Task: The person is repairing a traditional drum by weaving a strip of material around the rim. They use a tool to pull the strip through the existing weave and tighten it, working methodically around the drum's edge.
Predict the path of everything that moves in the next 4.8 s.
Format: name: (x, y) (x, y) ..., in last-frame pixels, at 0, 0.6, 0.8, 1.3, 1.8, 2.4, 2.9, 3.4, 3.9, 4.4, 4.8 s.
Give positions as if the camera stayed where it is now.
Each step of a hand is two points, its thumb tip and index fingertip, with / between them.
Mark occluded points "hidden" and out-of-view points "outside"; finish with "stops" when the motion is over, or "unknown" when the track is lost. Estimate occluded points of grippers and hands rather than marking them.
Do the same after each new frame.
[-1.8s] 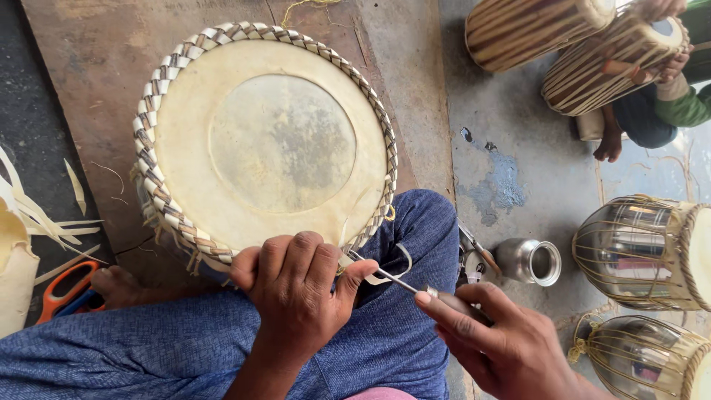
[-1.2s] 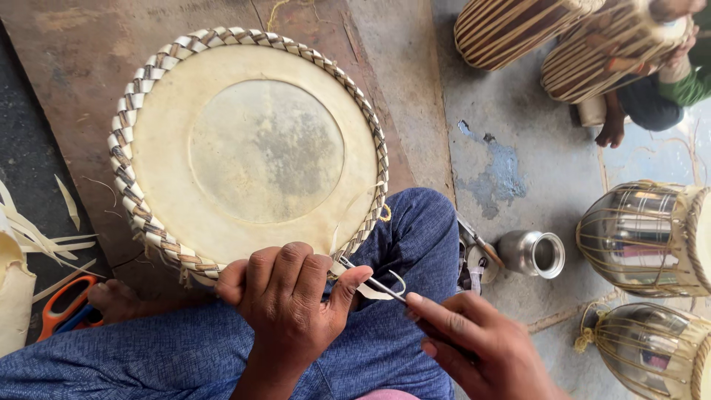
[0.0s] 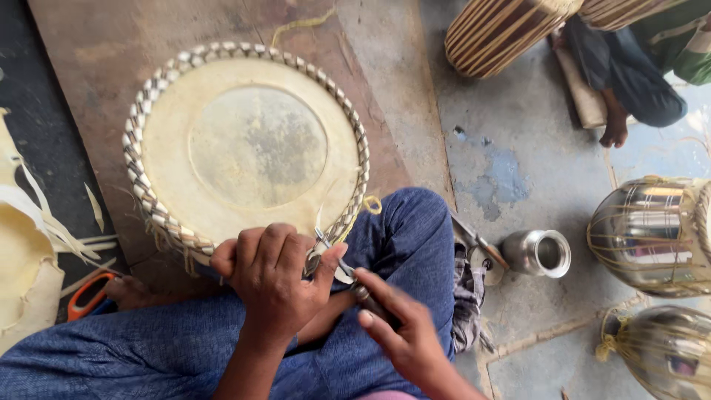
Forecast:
metal tabla drum with cream skin and braided rim: (249, 151) (259, 173) (256, 173) (267, 173) (264, 178) (255, 177) (251, 179) stops
awl with dark wooden handle: (362, 292) (351, 312) (361, 319) (361, 319) (361, 319) (357, 319) (349, 316) (355, 330) stops
thin cream rawhide strip: (342, 273) (332, 283) (336, 243) (332, 250) (336, 262) (323, 279) (332, 296) (334, 303) (334, 299) stops
left hand: (342, 247)/(310, 250) (337, 252)/(310, 224) (325, 246)/(328, 230) (342, 261)/(326, 257) (354, 282)/(330, 271) (310, 255)/(302, 252) (307, 256)/(298, 254) (315, 260)/(306, 260) (318, 266)/(308, 265) stops
right hand: (367, 324)/(363, 275) (351, 351)/(344, 292) (403, 293)/(379, 263) (368, 272)/(356, 269) (352, 279)/(333, 243) (349, 329)/(350, 266) (341, 337)/(330, 294) (345, 271)/(335, 248) (326, 259)/(330, 246) (327, 263)/(327, 252) (344, 262)/(348, 249)

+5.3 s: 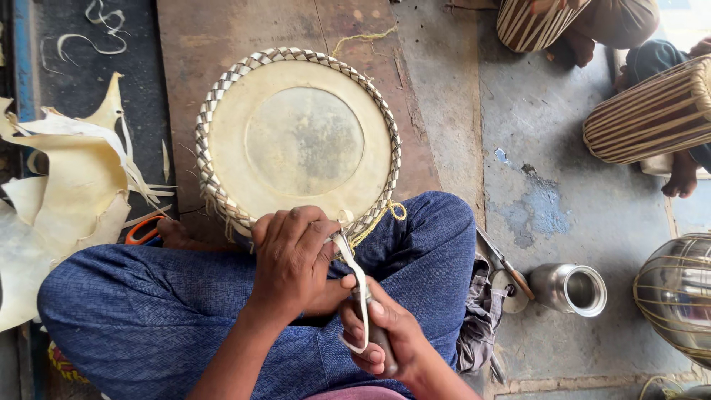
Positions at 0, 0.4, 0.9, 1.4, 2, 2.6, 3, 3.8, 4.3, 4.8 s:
metal tabla drum with cream skin and braided rim: (299, 148) (298, 134) (302, 155) (297, 153) (298, 148) (280, 138) (286, 124) (270, 110) (259, 143) (253, 140)
awl with dark wooden handle: (363, 302) (400, 363) hidden hidden (352, 285) (355, 292) (376, 269) (369, 167) (376, 185) (368, 169)
thin cream rawhide strip: (360, 283) (344, 271) (321, 299) (323, 302) (331, 287) (322, 194) (312, 84) (320, 41) (304, 54) (318, 39)
left hand: (336, 247)/(336, 227) (315, 228)/(320, 218) (306, 264)/(310, 251) (303, 264)/(303, 241) (302, 250)/(311, 227) (312, 162)/(297, 160) (327, 109)/(298, 111) (314, 112)/(296, 101) (293, 106)/(286, 109) (291, 108)/(285, 109)
right hand: (360, 324)/(352, 284) (398, 383)/(387, 350) (337, 283)/(329, 281) (340, 285)/(337, 295) (338, 311)/(334, 322) (365, 305)/(368, 278) (381, 294)/(379, 257) (380, 206)/(385, 160) (394, 224)/(392, 173) (387, 212)/(383, 162)

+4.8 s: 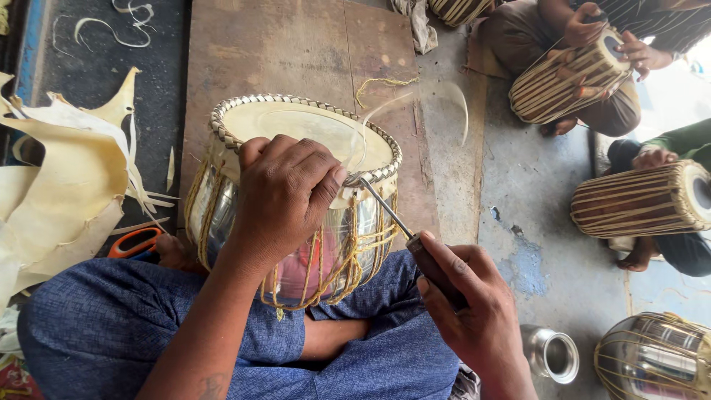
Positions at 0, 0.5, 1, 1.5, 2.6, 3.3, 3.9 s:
metal tabla drum with cream skin and braided rim: (297, 196) (291, 190) (280, 189) (286, 192) (289, 204) (292, 202) (303, 214)
awl with dark wooden handle: (416, 242) (436, 217) (419, 227) (413, 231) (375, 235) (350, 273) (365, 314)
thin cream rawhide strip: (383, 109) (404, 106) (398, 115) (402, 104) (360, 107) (380, 233) (359, 272)
left hand: (344, 170)/(334, 168) (346, 171)/(332, 175) (341, 168)/(325, 175) (341, 165)/(329, 173) (328, 188)/(320, 192) (336, 223)/(335, 205) (336, 251)/(347, 238)
right hand: (423, 284)/(427, 235) (460, 255)/(443, 204) (436, 263)/(427, 216) (419, 264)/(417, 213) (376, 278)/(375, 223) (344, 298)/(355, 255) (381, 315)/(366, 313)

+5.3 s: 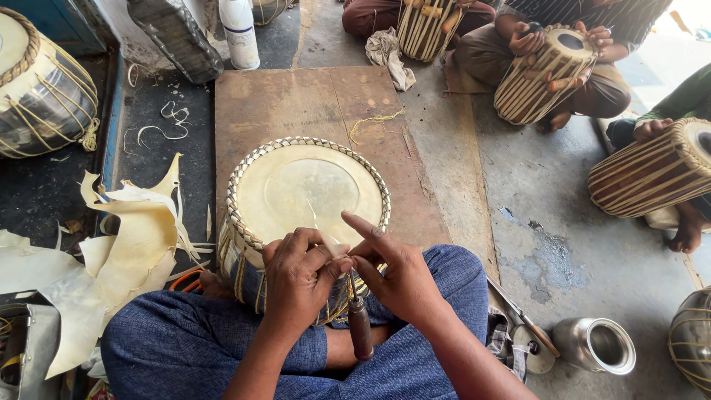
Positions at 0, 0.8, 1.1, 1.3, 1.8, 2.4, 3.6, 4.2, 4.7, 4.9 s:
metal tabla drum with cream skin and braided rim: (307, 222) (304, 221) (306, 221) (306, 219) (306, 218) (307, 216) (309, 213) (289, 211) (305, 217) (304, 214)
awl with dark wooden handle: (357, 306) (357, 306) (357, 306) (357, 306) (357, 306) (357, 306) (358, 306) (370, 343) (357, 323) (357, 323)
thin cream rawhide strip: (328, 242) (333, 228) (336, 231) (336, 229) (334, 231) (335, 236) (334, 232) (291, 187) (335, 244) (329, 249)
left hand: (350, 262)/(346, 247) (339, 254)/(333, 253) (340, 255)/(335, 252) (344, 257)/(338, 254) (342, 258)/(336, 257) (338, 261)/(332, 262) (345, 263)/(348, 252) (306, 218)/(314, 201) (340, 275)/(347, 257) (339, 273)/(343, 266)
right hand: (353, 264)/(347, 212) (374, 257)/(370, 233) (363, 258)/(356, 242) (355, 260)/(351, 246) (356, 258)/(353, 246) (355, 259)/(351, 247) (351, 310)/(354, 286) (384, 356)/(367, 338) (344, 287)/(351, 279) (342, 298)/(351, 295)

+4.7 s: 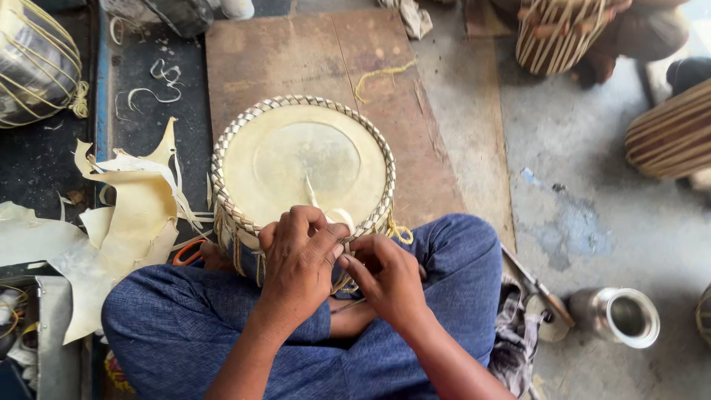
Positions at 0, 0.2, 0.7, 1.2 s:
thin cream rawhide strip: (336, 216) (329, 221) (334, 221) (338, 235)
left hand: (339, 249)/(347, 230) (338, 246)/(342, 240) (337, 253)/(337, 227) (331, 255)/(327, 233)
right hand: (345, 260)/(353, 252) (344, 271)/(353, 268) (345, 282)/(359, 266) (370, 289)/(386, 290)

